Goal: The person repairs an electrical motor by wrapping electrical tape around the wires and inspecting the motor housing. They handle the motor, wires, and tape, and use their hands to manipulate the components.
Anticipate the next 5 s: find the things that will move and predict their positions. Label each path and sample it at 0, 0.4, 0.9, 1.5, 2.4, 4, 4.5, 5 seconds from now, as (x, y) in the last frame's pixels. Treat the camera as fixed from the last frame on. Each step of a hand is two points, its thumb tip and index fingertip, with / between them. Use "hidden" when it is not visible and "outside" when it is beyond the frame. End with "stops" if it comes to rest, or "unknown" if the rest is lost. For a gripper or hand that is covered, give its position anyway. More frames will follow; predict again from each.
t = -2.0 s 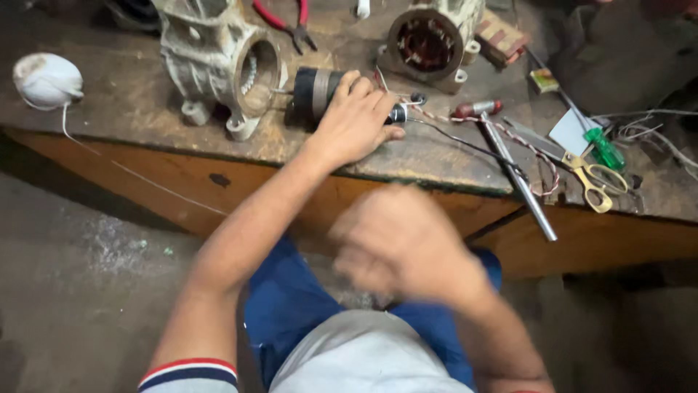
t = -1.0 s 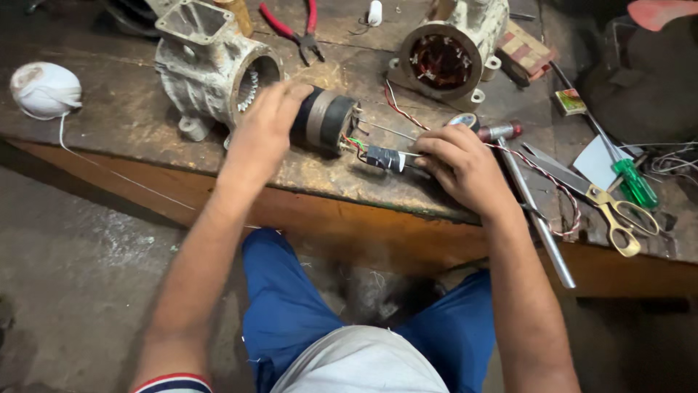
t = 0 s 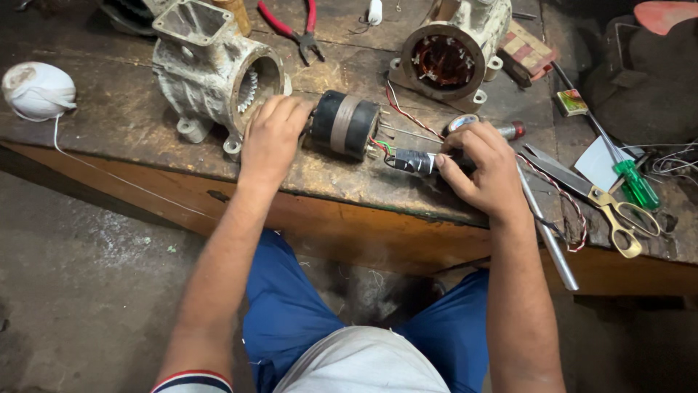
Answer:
black cylindrical motor with wired capacitor: (345, 124) (346, 129) (364, 133) (371, 128) (371, 128) hidden hidden (357, 23)
twisted red and white wire: (521, 158) (521, 158) (521, 158) (521, 158) (521, 158) (521, 158) (521, 158) (416, 101)
left hand: (299, 121)/(309, 103) (293, 121)/(307, 99) (347, 113)/(350, 77) (407, 38)/(385, 50) (402, 47)/(375, 56) unknown
right hand: (438, 159)/(450, 150) (434, 167)/(447, 157) (462, 142)/(469, 139) (533, 7)/(531, 15) (515, 17)/(523, 7) (572, 14)/(568, 13) (525, 21)/(527, 22) (493, 116)/(478, 103)

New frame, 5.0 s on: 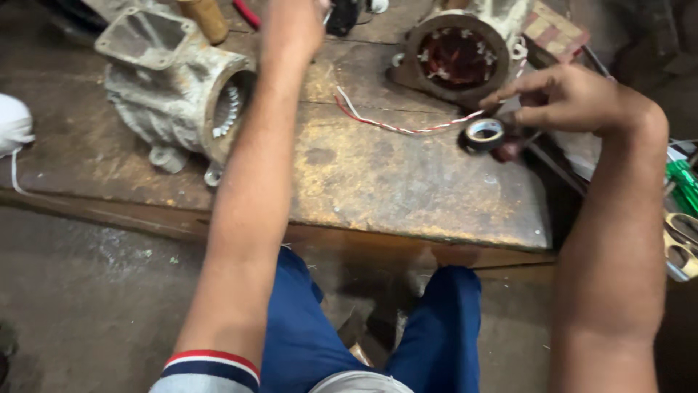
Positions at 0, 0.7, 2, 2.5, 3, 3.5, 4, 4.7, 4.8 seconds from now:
black cylindrical motor with wired capacitor: (342, 13) (340, 13) (339, 13) (317, 7) stops
off-white motor housing with empty stator slots: (180, 93) (180, 93) (180, 93) (180, 93) (207, 119) (272, 137) (289, 118) (308, 151) (322, 166)
twisted red and white wire: (425, 130) hidden hidden hidden (570, 55) stops
left hand: (328, 9)/(310, 5) (324, 4)/(316, 20) (332, 14)/(324, 30) (350, 29)/(324, 13) (206, 6)/(188, 4) (279, 2)/(278, 27) outside/(296, 18) (261, 182)/(318, 82) (310, 249)/(345, 113)
right hand: (513, 119)/(494, 102) outside outside (561, 11)/outside (620, 3)/outside (466, 163)/(485, 143) (486, 153)/(503, 140) (479, 155)/(495, 139) (479, 155)/(494, 140)

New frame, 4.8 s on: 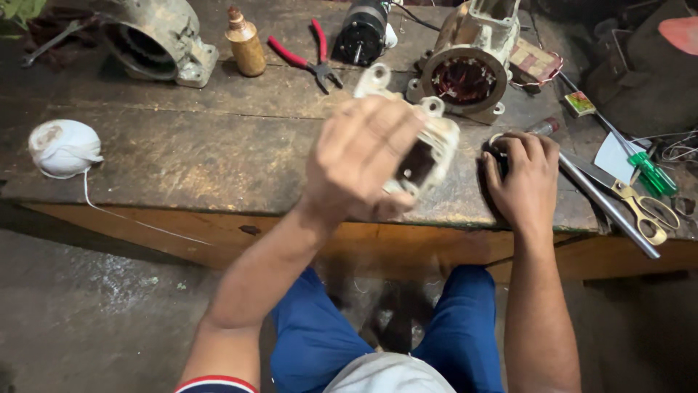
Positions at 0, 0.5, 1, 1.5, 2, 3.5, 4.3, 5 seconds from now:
off-white motor housing with empty stator slots: (406, 142) (411, 152) (320, 143) (340, 129) (336, 142) (329, 135) (337, 133) (333, 137)
left hand: (409, 190)/(417, 109) (444, 287)/(442, 187) (258, 209)/(282, 153) (257, 76)/(319, 84) (341, 65)/(362, 80) (286, 105)/(296, 124) (272, 116)/(277, 94) (278, 119)/(293, 110)
right hand: (488, 156)/(499, 144) (486, 157)/(499, 146) (486, 160)/(501, 148) (487, 167)/(500, 156) (489, 167)/(501, 156) (493, 166)/(504, 155) (440, 135)/(453, 95) (452, 129)/(460, 85)

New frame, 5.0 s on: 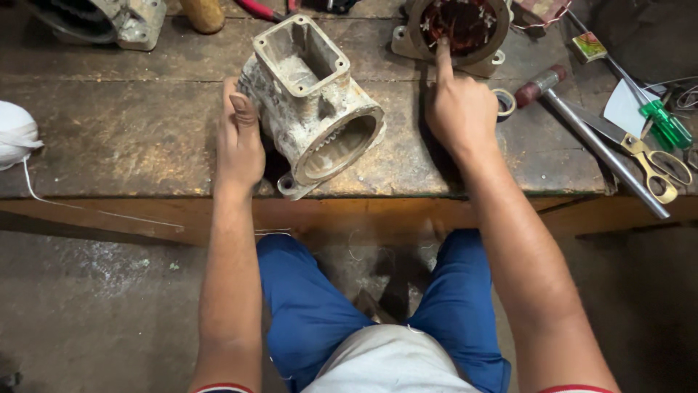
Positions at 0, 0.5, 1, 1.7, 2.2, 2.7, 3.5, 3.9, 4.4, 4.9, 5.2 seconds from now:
off-white motor housing with empty stator slots: (311, 107) (308, 106) (310, 104) (301, 88) (321, 90) (321, 89) (277, 104) (241, 116) (270, 120) (278, 111) (283, 108)
left hand: (237, 97)/(258, 81) (237, 98)/(256, 82) (251, 116)/(234, 66) (282, 136)/(238, 42) (322, 127)/(265, 34) (330, 11)/(301, 11) unknown
right hand: (443, 88)/(450, 35) (428, 95)/(448, 36) (427, 94)/(441, 38) (424, 96)/(440, 42) (426, 94)/(443, 43) (427, 92)/(439, 57) (429, 101)/(443, 81) (423, 97)/(437, 86) (425, 95)/(438, 85) (426, 95)/(439, 86) (431, 94)/(443, 84)

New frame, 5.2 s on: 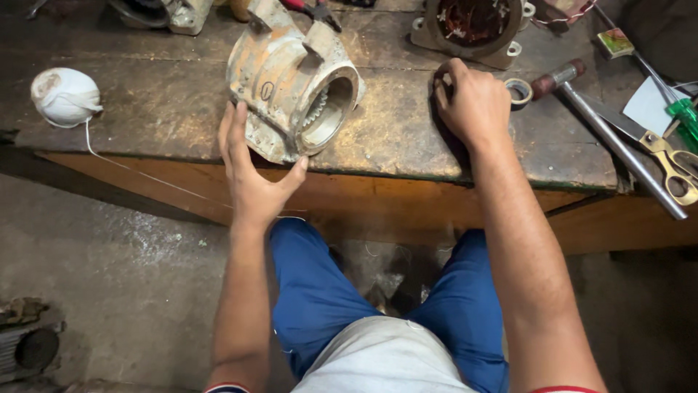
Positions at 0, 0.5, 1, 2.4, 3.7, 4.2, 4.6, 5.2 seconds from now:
left hand: (304, 161)/(237, 105) (218, 104)/(220, 76) (267, 60)/(283, 63) (253, 59)/(277, 68) (240, 61)/(269, 75) stops
right hand: (438, 83)/(451, 74) (336, 105)/(366, 70) (328, 106)/(348, 68) (320, 104)/(353, 68) (333, 101)/(354, 82) (350, 99)/(364, 71) (328, 105)/(353, 71) (483, 106)/(498, 86)

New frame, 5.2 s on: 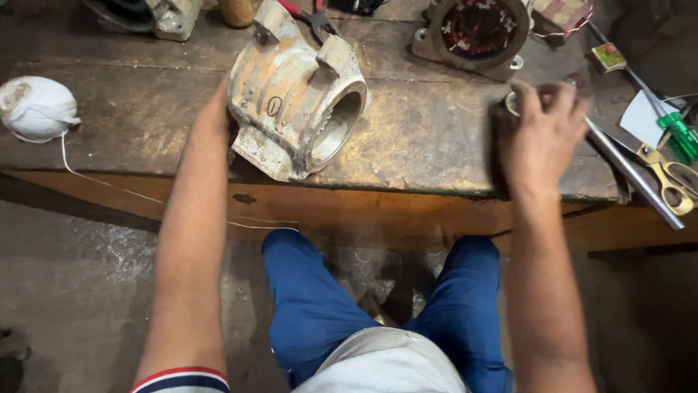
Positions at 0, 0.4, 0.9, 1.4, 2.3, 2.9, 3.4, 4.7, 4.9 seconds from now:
off-white motor housing with empty stator slots: (297, 98) (292, 97) (290, 97) (291, 109) (326, 106) (326, 92) (327, 92) (339, 107) (338, 102)
motor housing with copper windings: (478, 31) (478, 31) (485, 13) outside (485, 12) (490, 2) stops
roll of black electrical tape: (515, 104) (537, 82) hidden hidden hidden (534, 73) stops
red-headed hammer with steel handle: (616, 158) (609, 153) (607, 138) stops
left hand: (240, 57)/(268, 76) (243, 55)/(268, 72) (247, 56)/(272, 72) (254, 55)/(278, 70) (300, 61)/(313, 63) (294, 50)/(309, 54) (301, 32)/(325, 49) (405, 58)/(392, 20) (397, 53)/(384, 31)
right hand: (494, 115)/(510, 95) (516, 96)/(555, 60) (493, 57)/outside (506, 44)/outside (492, 58)/(535, 10) (394, 117)/(392, 52) (382, 91)/(373, 55) (369, 119)/(373, 75) (366, 113)/(375, 74)

